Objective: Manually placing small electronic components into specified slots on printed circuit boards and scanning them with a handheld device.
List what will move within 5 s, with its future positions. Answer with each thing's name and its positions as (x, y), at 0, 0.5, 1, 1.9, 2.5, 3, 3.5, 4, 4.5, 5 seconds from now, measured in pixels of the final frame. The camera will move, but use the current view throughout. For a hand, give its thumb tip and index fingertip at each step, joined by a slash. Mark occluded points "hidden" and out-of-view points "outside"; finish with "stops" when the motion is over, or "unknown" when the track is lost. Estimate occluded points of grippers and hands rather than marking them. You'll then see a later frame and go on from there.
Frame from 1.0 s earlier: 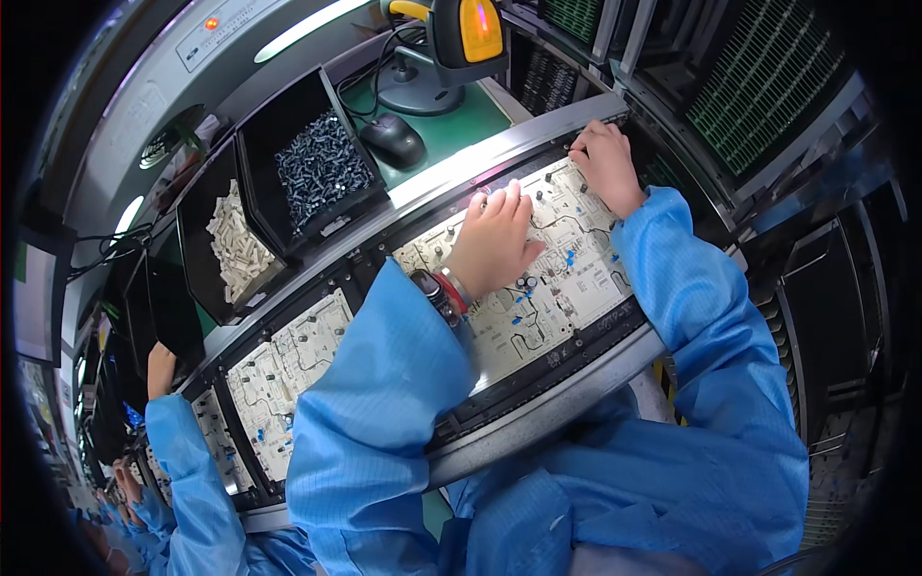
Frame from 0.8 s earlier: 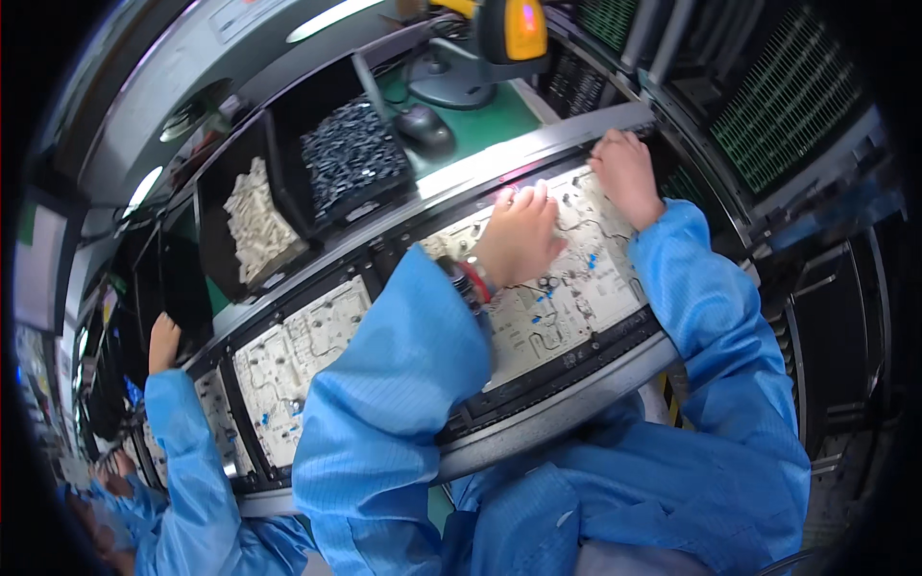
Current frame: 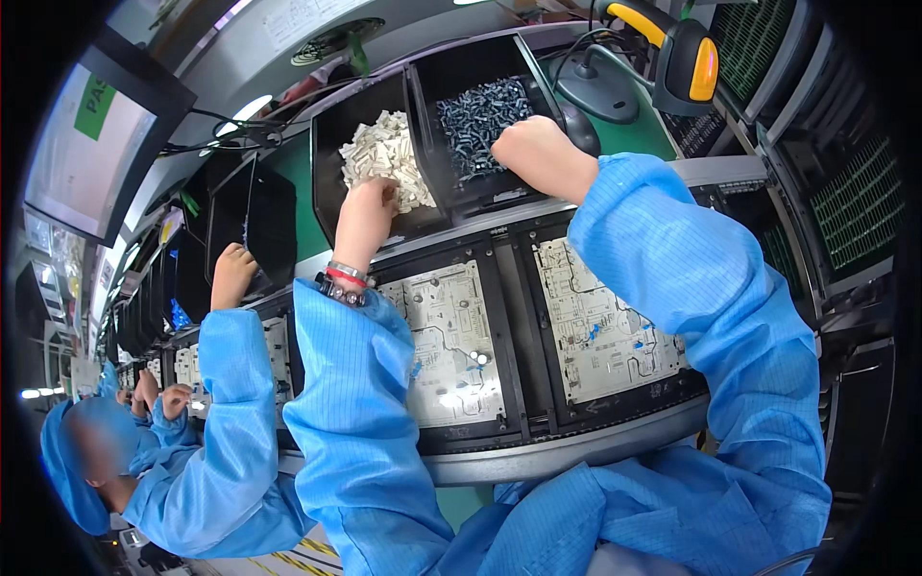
small black electronic component: hidden (544, 180) (606, 351) stops
small white plastic connector: hidden hidden (398, 159) (584, 294) hidden hidden hidden hidden hidden hidden
small black electronic component: hidden hidden hidden hidden hidden hidden (686, 267) (696, 279) (682, 331) (685, 328)
small white plastic connector: hidden hidden hidden hidden hidden hidden hidden hidden (444, 160) (606, 248)
left hand: (387, 196)/(392, 183) (385, 178)/(382, 177) (391, 162)/(388, 142) (586, 302)/(597, 275) (627, 301)/(625, 271) (623, 294)/(631, 273) (425, 182)/(430, 170) (397, 172)/(392, 169) (448, 166)/(434, 141) (609, 260)/(613, 236)
right hand: (518, 159)/(517, 161) (560, 186)/(552, 177) (622, 355)/(615, 349) (628, 248)/(603, 231) (525, 149)/(518, 147) (521, 134)/(527, 127) (689, 272)/(685, 265) (704, 286)/(695, 280) (688, 331)/(685, 325) (691, 333)/(684, 319)

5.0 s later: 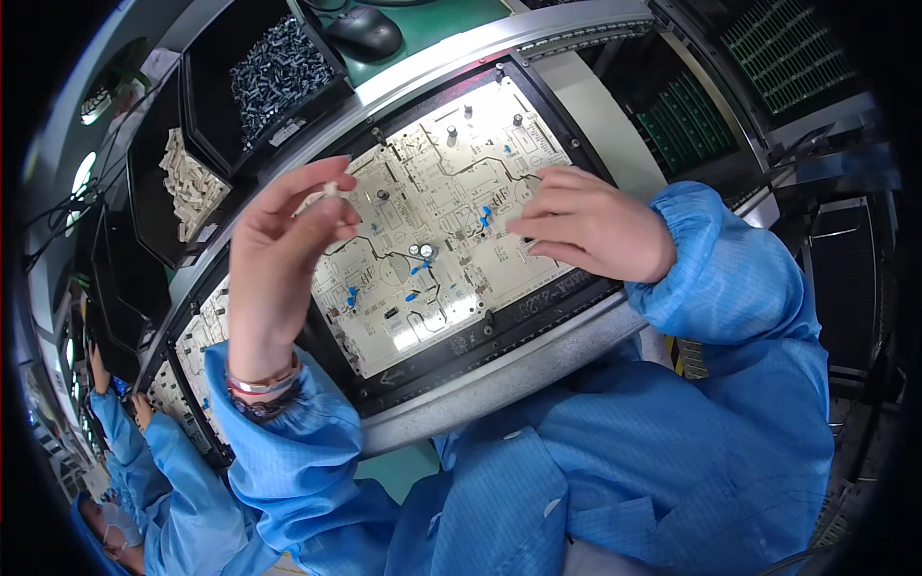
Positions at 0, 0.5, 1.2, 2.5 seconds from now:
small white plastic connector: (330, 189) (497, 159) (527, 144) (498, 165)
left hand: (335, 203)/(341, 167) (501, 175)/(496, 140) (520, 159)/(524, 135) (497, 180)/(495, 150)
right hand: (542, 247)/(521, 232) (535, 200)/(525, 156) (598, 128)/(592, 103) (584, 158)/(592, 122)

